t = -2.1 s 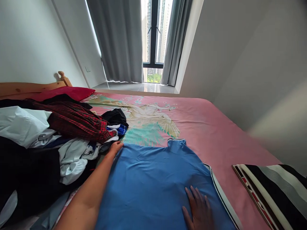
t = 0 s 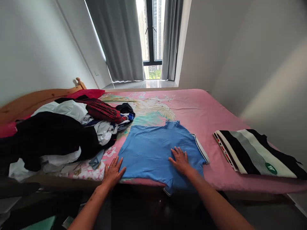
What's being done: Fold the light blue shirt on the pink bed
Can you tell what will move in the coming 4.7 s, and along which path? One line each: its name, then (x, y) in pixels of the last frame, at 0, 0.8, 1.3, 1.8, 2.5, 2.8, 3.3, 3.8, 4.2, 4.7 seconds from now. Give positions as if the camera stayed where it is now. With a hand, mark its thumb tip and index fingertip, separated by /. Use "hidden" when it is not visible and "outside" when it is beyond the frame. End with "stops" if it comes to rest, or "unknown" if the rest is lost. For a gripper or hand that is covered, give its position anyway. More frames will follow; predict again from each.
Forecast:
light blue polo shirt: (161, 152) (162, 160) (162, 159) (159, 158) (159, 141) (160, 141) (162, 144) (159, 144) (161, 154) (161, 153)
left hand: (124, 167)/(122, 159) (118, 183)/(120, 177) (121, 182)/(120, 177) (116, 178)/(119, 173) (126, 146)/(126, 143) (125, 150)/(123, 143) (120, 161)/(125, 157) (119, 159)/(126, 156) (116, 174)/(124, 168) (150, 172)/(152, 162)
right hand: (170, 158)/(171, 151) (191, 199)/(190, 195) (189, 197)/(184, 194) (193, 192)/(187, 191) (192, 141)/(189, 143) (193, 157)/(195, 155) (193, 163)/(196, 164) (199, 162)/(203, 170) (204, 172)/(208, 174) (190, 175)/(189, 164)

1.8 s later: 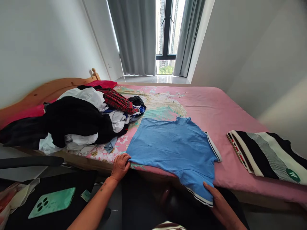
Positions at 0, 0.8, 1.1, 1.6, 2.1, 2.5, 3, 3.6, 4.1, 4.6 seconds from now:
light blue polo shirt: (170, 148) (170, 133) (172, 133) (173, 137) (170, 136) (172, 145) (172, 145) (170, 143) stops
left hand: (129, 162)/(131, 158) (137, 135)/(137, 132) (136, 138)/(135, 132) (132, 148)/(137, 145) (132, 145)/(137, 144) (129, 158)/(136, 154) (161, 160)/(163, 152) (181, 145)/(183, 143) (184, 149)/(185, 143) (178, 142)/(179, 141)
right hand: (204, 183)/(197, 181) (205, 136)/(202, 138) (205, 152)/(207, 150) (204, 157)/(206, 159) (211, 157)/(214, 165) (216, 167)/(219, 170) (200, 169)/(200, 158) (200, 168)/(199, 157) (196, 157)/(193, 152) (194, 159)/(192, 151)

